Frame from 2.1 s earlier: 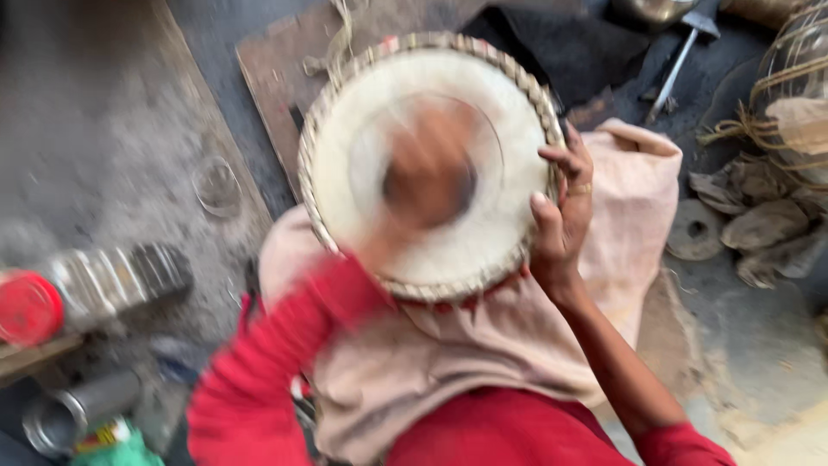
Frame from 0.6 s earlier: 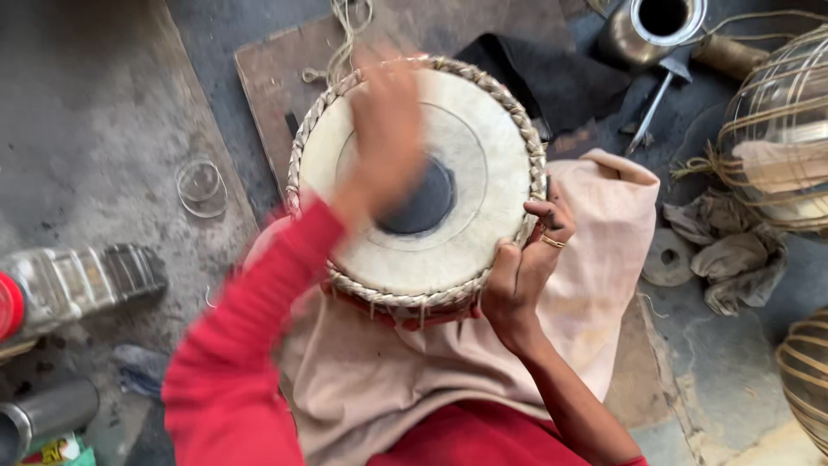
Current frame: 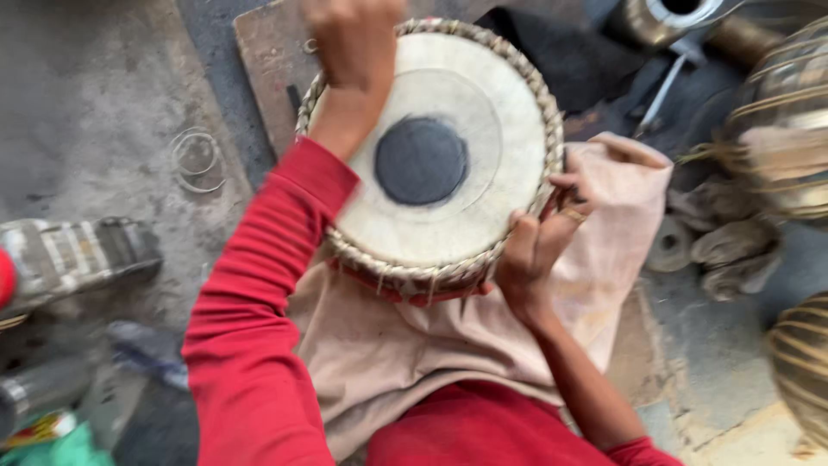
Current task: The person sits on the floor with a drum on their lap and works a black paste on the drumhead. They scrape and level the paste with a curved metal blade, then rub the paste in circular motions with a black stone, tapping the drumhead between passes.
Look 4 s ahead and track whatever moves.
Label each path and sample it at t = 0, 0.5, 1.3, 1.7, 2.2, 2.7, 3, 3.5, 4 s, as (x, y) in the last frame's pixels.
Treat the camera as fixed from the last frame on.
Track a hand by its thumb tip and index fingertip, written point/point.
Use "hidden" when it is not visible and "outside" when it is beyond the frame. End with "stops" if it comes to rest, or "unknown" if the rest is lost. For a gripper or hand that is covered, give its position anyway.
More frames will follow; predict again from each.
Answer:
left hand: (401, 67)/(401, 43) (468, 111)/(480, 87) (409, 72)/(412, 49) (389, 62)/(389, 39) (449, 128)/(457, 110) (391, 66)/(391, 44) (414, 85)/(415, 64) (425, 126)/(429, 109) (424, 122)/(427, 105)
right hand: (520, 214)/(549, 170) (521, 210)/(547, 170) (514, 211)/(545, 165) (518, 212)/(546, 172) (514, 210)/(540, 171) (524, 211)/(547, 172) (520, 204)/(542, 164) (524, 214)/(546, 176) (512, 199)/(534, 160)

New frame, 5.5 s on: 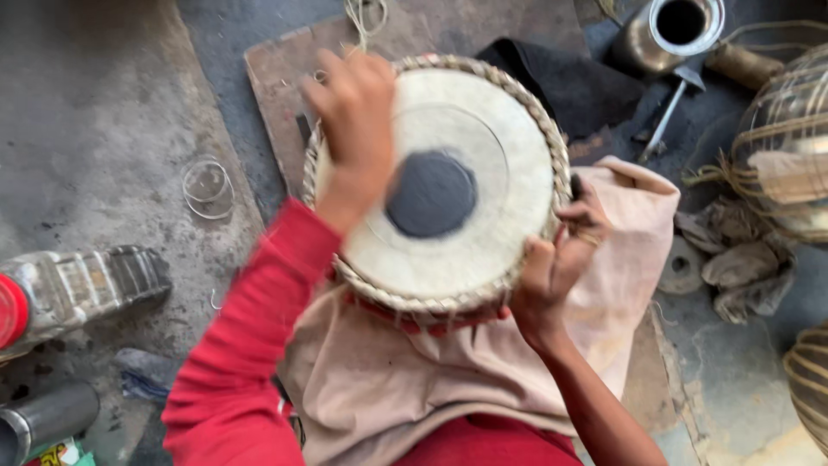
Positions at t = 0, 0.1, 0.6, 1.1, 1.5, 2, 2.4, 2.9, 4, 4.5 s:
tabla drum with braided rim and black centre: (436, 186) (432, 182) (455, 200) (434, 185) (450, 202) (460, 210) (495, 186) (491, 184) (513, 163) (513, 171)
smooth black stone: hidden (568, 178) (593, 213) (590, 214) (588, 214) (472, 292) (497, 259) hidden (504, 202) hidden
left hand: (394, 130)/(393, 113) (440, 182)/(445, 167) (411, 120)/(412, 103) (384, 78)/(383, 64) (428, 228)/(435, 224) (392, 299)/(346, 282) (450, 282)/(454, 237) (460, 275)/(452, 227) (482, 262)/(473, 215) (473, 258)/(465, 213)
right hand: (537, 242)/(561, 203) (541, 246)/(562, 210) (548, 256)/(573, 225) (534, 255)/(553, 225) (552, 268)/(571, 240) (446, 271)/(464, 257) (527, 173)/(497, 174) (509, 87)/(514, 75) (529, 141)/(532, 130) (542, 90)/(547, 82)

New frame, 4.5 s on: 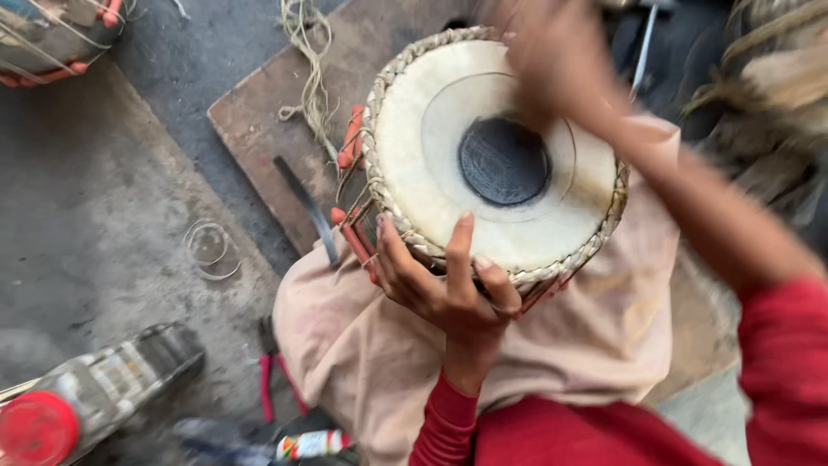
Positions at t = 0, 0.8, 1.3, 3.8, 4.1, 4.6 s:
tabla drum with braided rim and black centre: (493, 158) (483, 166) (494, 153) (458, 197) (462, 216) (459, 217)
smooth black stone: hidden hidden hidden hidden (658, 234) (685, 187)
left hand: (475, 258)/(456, 213) (474, 258)/(457, 213) (481, 262)/(463, 215) (435, 324)/(422, 278) (440, 351)/(414, 311) (429, 351)/(412, 312)
right hand: (503, 63)/(506, 53) (511, 77)/(513, 70) (498, 126)/(500, 117) unknown

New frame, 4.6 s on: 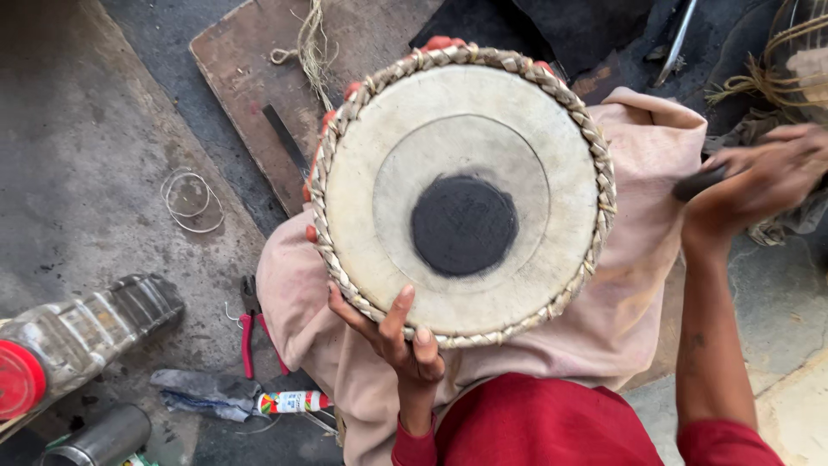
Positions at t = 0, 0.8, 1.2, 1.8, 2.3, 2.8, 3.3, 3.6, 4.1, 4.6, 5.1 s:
tabla drum with braided rim and black centre: (462, 195) (462, 187) (468, 184) (468, 190) (464, 197) (449, 168) (445, 190) (438, 189) (445, 186) (448, 185) (464, 178)
smooth black stone: (699, 185) hidden hidden hidden (412, 275) hidden hidden hidden hidden hidden hidden
left hand: (417, 331)/(404, 290) (421, 319)/(367, 293) (425, 307)/(376, 292) (437, 310)/(394, 286) (431, 245)/(408, 251) (375, 83)/(382, 55) (497, 136)/(505, 133) (359, 75)/(361, 77) (468, 134)/(460, 150) (552, 202)/(534, 209) (499, 129)/(488, 135)
right hand: (791, 161)/(765, 149) (394, 111)/(364, 84) (417, 230)/(398, 220) (441, 38)/(440, 24) (581, 18)/(560, 1) (509, 39)/(482, 8) (509, 29)/(459, 21) (501, 19)/(454, 22) (506, 11)/(457, 23) (504, 21)/(458, 26) (512, 5)/(469, 13)

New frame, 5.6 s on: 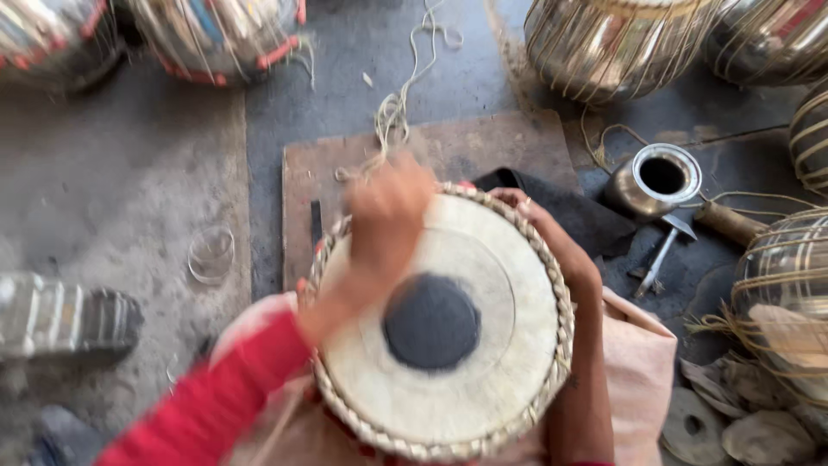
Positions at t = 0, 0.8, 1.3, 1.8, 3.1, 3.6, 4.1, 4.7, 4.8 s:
tabla drum with braided rim and black centre: (442, 321) (446, 320) (450, 307) (450, 312) (444, 311) (458, 300) (450, 309) stops
smooth black stone: hidden hidden (483, 376) hidden hidden hidden hidden hidden (423, 285)
left hand: (435, 200)/(433, 198) (483, 229)/(486, 213) (570, 363)/(585, 339) (463, 169)/(467, 153) (502, 324)/(515, 301) (454, 179)/(458, 169) (495, 257)/(494, 247) (374, 196)/(381, 181) (409, 256)/(418, 249)
right hand: (516, 202)/(486, 201) (520, 207)/(494, 199) (526, 210)/(499, 200) (522, 203)/(500, 196) (511, 229)/(496, 208) (526, 220)/(509, 209) (525, 230)/(517, 221) (532, 240)/(534, 238) (524, 232)/(529, 235)

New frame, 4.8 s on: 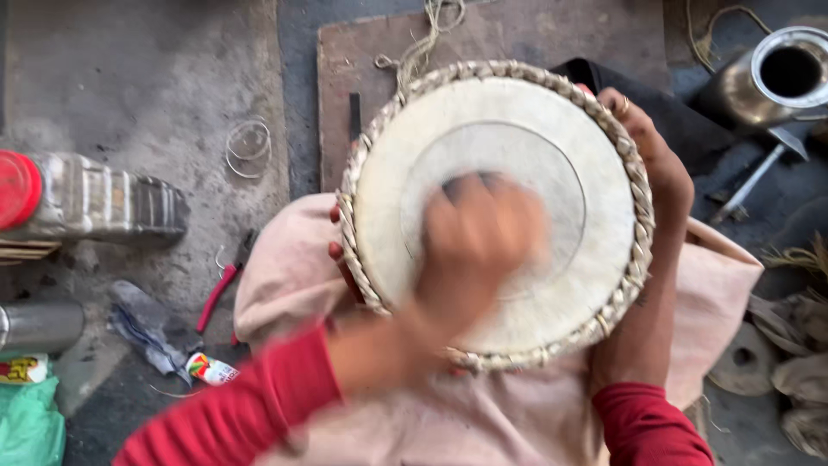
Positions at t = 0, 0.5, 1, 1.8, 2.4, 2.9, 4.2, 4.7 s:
tabla drum with braided rim and black centre: (495, 215) (505, 200) (498, 213) (501, 218) (498, 231) (493, 219) (501, 228) (500, 229)
smooth black stone: (468, 185) hidden hidden hidden (455, 346) (438, 317) hidden hidden
left hand: (455, 151)/(466, 143) (456, 125)/(460, 133) (400, 74)/(399, 91) unknown
right hand: (588, 134)/(594, 138) (662, 133)/(624, 113) (615, 152)/(600, 128) (612, 173)/(610, 155) (637, 162)/(638, 124) (425, 365)/(424, 311) (434, 317)/(429, 280) (491, 221)/(505, 179)

